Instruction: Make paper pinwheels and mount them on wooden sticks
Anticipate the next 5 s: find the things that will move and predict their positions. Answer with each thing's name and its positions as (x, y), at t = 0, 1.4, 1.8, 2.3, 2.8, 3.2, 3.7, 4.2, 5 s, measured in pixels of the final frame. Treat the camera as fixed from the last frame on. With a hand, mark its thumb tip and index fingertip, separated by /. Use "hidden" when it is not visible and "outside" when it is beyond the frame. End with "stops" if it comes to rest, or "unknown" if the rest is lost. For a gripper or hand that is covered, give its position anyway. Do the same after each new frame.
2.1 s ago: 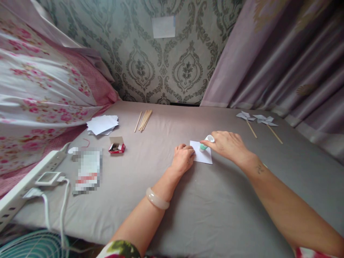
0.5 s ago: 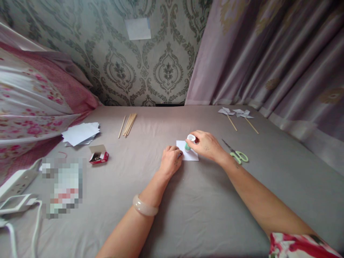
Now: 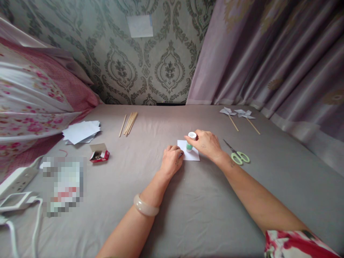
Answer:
green and white glue stick: (191, 143) (112, 144) (114, 146) (113, 146) (114, 143) stops
left hand: (183, 155)/(185, 156) (121, 148)/(119, 149) (119, 149)/(117, 150) (121, 153)/(114, 154) (172, 158)/(174, 157) (178, 154)/(184, 154) (185, 162)/(186, 160) stops
right hand: (187, 137)/(194, 140) (187, 165)/(181, 164) (193, 162)/(187, 163) (198, 161)/(196, 158) (197, 161)/(194, 159) (199, 159)/(194, 159) (200, 157)/(195, 158) (192, 161)/(190, 162) (191, 155)/(189, 157)

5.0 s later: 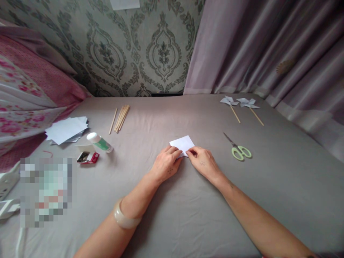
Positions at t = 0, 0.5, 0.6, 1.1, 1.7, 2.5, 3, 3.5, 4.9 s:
left hand: (181, 158)/(184, 156) (182, 159)/(185, 155) (182, 159)/(185, 155) (182, 158)/(185, 155) (180, 156)/(183, 154) (182, 155)/(181, 152) (181, 159)/(181, 156) (174, 156)/(179, 154) (179, 151)/(183, 149)
right hand: (188, 152)/(186, 154) (188, 152)/(187, 150) (188, 152)/(186, 150) (188, 152)/(184, 149) (189, 152)/(184, 150) (193, 147)/(183, 148) (193, 147)/(184, 146) (201, 156)/(190, 147) (183, 152)/(183, 155)

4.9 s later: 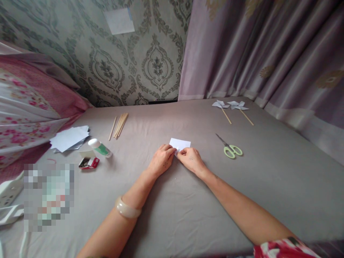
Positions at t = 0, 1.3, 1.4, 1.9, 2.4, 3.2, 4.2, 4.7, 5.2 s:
left hand: (174, 153)/(178, 151) (172, 154)/(179, 152) (172, 154)/(179, 152) (172, 155)/(178, 153) (181, 157)/(178, 154) (179, 158)/(177, 155) stops
right hand: (178, 154)/(178, 157) (186, 152)/(179, 149) (186, 152)/(178, 150) (184, 152)/(178, 154) (190, 164)/(183, 154) (186, 160)/(184, 161) (183, 154)/(181, 154) (181, 148)/(179, 147) (182, 150)/(179, 146)

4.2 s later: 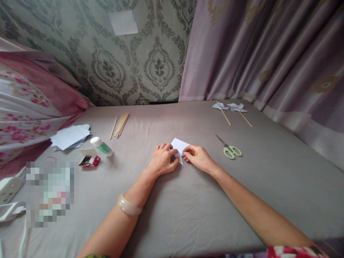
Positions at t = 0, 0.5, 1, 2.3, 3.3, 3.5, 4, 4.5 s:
left hand: (177, 159)/(178, 154) (178, 159)/(178, 154) (178, 157)/(178, 154) (180, 154)/(180, 153) (185, 157)/(180, 155) stops
right hand: (184, 153)/(182, 154) (182, 148)/(180, 147) (182, 150)/(180, 146) (182, 150)/(180, 147) (189, 144)/(191, 146) (189, 145)/(191, 146) (191, 145)/(189, 142) (190, 143)/(187, 141)

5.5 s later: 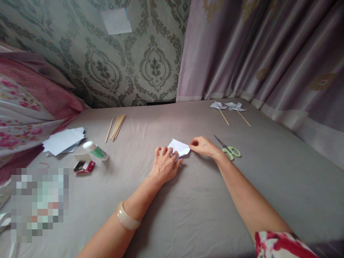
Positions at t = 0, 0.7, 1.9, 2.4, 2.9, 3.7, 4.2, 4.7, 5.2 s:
right hand: (190, 147)/(189, 148) (186, 145)/(185, 144) (185, 148)/(181, 145) (183, 149)/(179, 150) (182, 148)/(179, 150) (182, 157)/(182, 157) (181, 154)/(179, 153) (180, 153)/(178, 155) (180, 154)/(176, 155)

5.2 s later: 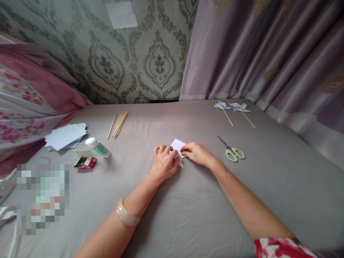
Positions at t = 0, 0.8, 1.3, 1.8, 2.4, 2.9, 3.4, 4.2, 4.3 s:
green and white glue stick: (98, 148) (98, 148) (98, 148) (98, 148) (98, 148) (98, 148) (98, 148) (123, 142) (150, 143)
white pinwheel paper square: (179, 151) (178, 151) (176, 152) (180, 152) (183, 158) stops
left hand: (179, 157)/(178, 155) (180, 157)/(178, 154) (174, 152)/(174, 153) (182, 158)/(173, 163) (170, 155)/(171, 156) (172, 148)/(175, 145) (121, 145)/(115, 147) (133, 142)/(126, 144) (158, 144)/(152, 144)
right hand: (182, 153)/(179, 155) (182, 152)/(179, 153) (182, 150)/(180, 153) (186, 147)/(182, 148) (198, 152)/(193, 150) (193, 158)/(189, 158) (197, 153)/(193, 153) (193, 153)/(189, 150) (188, 156)/(185, 150)

